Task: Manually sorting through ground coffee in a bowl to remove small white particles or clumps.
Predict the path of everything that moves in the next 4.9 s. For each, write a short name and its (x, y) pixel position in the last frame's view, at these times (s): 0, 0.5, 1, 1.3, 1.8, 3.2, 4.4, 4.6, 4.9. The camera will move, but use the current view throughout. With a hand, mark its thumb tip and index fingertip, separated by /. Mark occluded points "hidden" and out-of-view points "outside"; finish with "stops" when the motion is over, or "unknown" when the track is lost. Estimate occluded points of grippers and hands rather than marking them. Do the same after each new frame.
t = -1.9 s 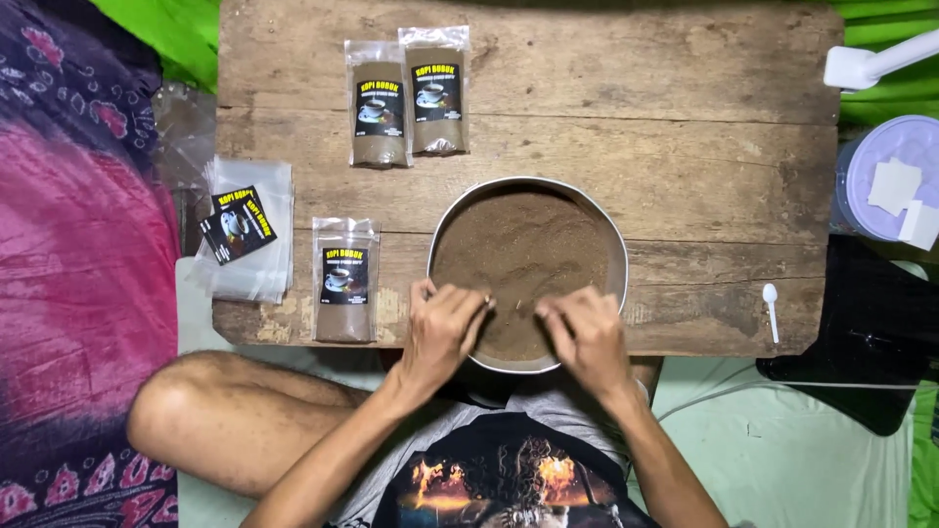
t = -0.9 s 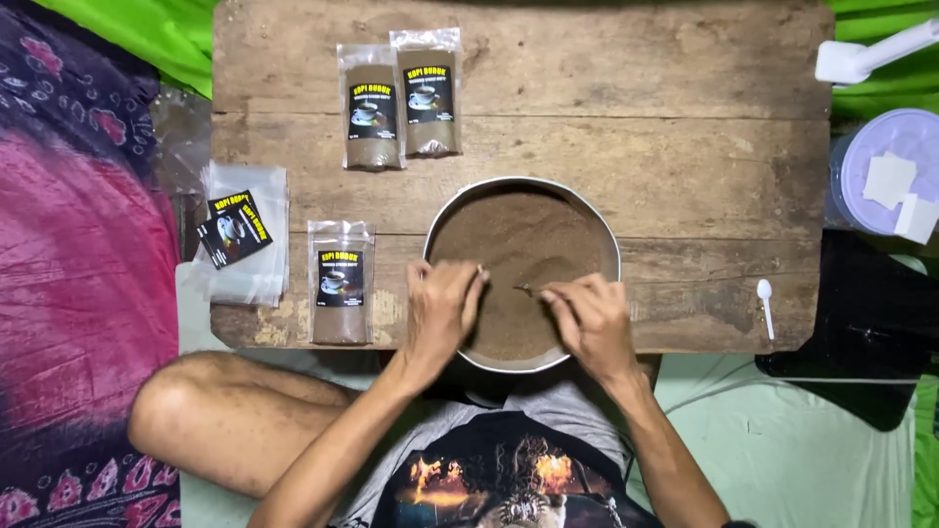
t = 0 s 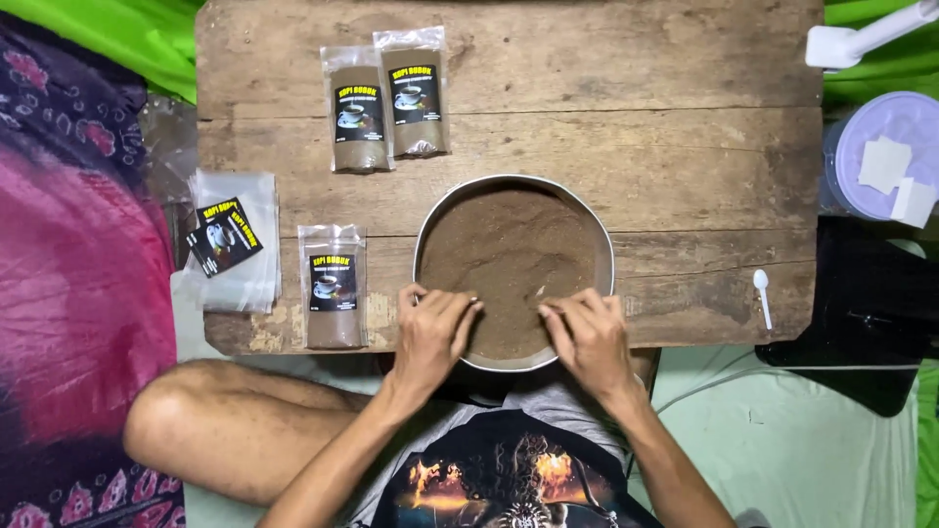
small metal spoon: (477, 304) (480, 288) (469, 292) (475, 288) (478, 280) (487, 314) (483, 305) (486, 291) (460, 278)
small metal spoon: (540, 296) (548, 261) (559, 285) (538, 294) (542, 271) (536, 299) (522, 303) (575, 260) (573, 260)
left hand: (477, 302)/(474, 303) (479, 287)/(480, 282) (476, 298)/(474, 292) (476, 291)/(477, 284) (473, 295)/(477, 287) (482, 314)/(483, 311) (480, 309)/(485, 303) (483, 304)/(487, 296) (455, 291)/(464, 276)
right hand: (550, 305)/(552, 305) (564, 267)/(562, 267) (565, 285)/(564, 283) (553, 291)/(554, 289) (560, 284)/(562, 281) (563, 301)/(561, 302) (548, 312)/(540, 309) (587, 286)/(584, 282) (586, 284)/(582, 280)

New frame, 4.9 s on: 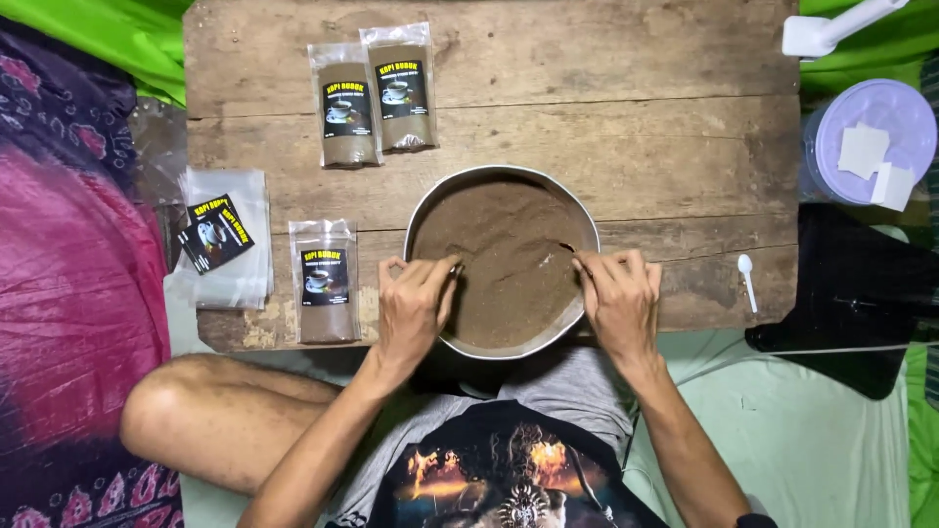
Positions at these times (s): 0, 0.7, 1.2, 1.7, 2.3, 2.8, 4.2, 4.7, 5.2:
small metal spoon: (455, 267) (464, 281) (472, 278) (473, 279) (459, 296) (472, 288) (484, 291) (464, 283) (455, 310)
small metal spoon: (566, 249) (529, 284) (502, 309) (497, 318) (491, 297) (509, 322) (520, 321) (505, 309) (485, 315)
left hand: (450, 280)/(459, 265) (458, 293)/(463, 288) (469, 291)/(470, 287) (462, 293)/(464, 289) (450, 301)/(458, 293) (469, 304)/(466, 301) (485, 291)/(484, 289) (451, 298)/(455, 290) (453, 303)/(457, 300)
right hand: (579, 273)/(575, 269) (540, 298)/(537, 294) (526, 326)/(524, 325) (516, 318)/(513, 318) (507, 308)/(505, 305) (531, 316)/(536, 319) (539, 299)/(544, 300) (524, 302)/(528, 302) (495, 318)/(496, 315)

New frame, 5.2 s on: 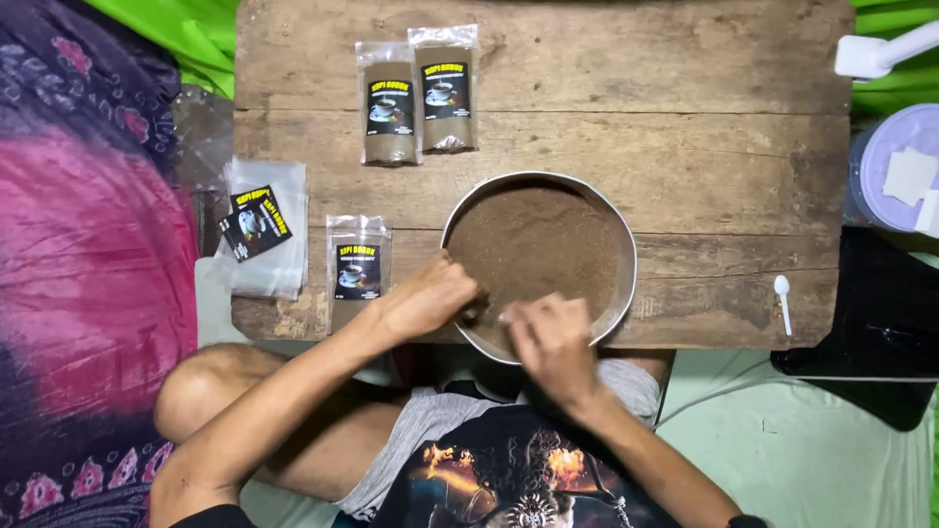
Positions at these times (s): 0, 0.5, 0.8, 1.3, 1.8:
small metal spoon: (471, 311) (473, 274) (468, 310) (485, 331) (491, 256)
small metal spoon: (502, 318) (484, 323) (494, 347) (549, 290) (558, 260)
left hand: (469, 303)/(473, 301) (459, 280)/(467, 279) (463, 305)/(464, 299) (484, 328)/(480, 328) (486, 262)/(483, 265)
right hand: (512, 322)/(513, 319) (505, 327)/(506, 323) (511, 338)/(515, 338) (573, 292)/(574, 291) (583, 254)/(582, 253)

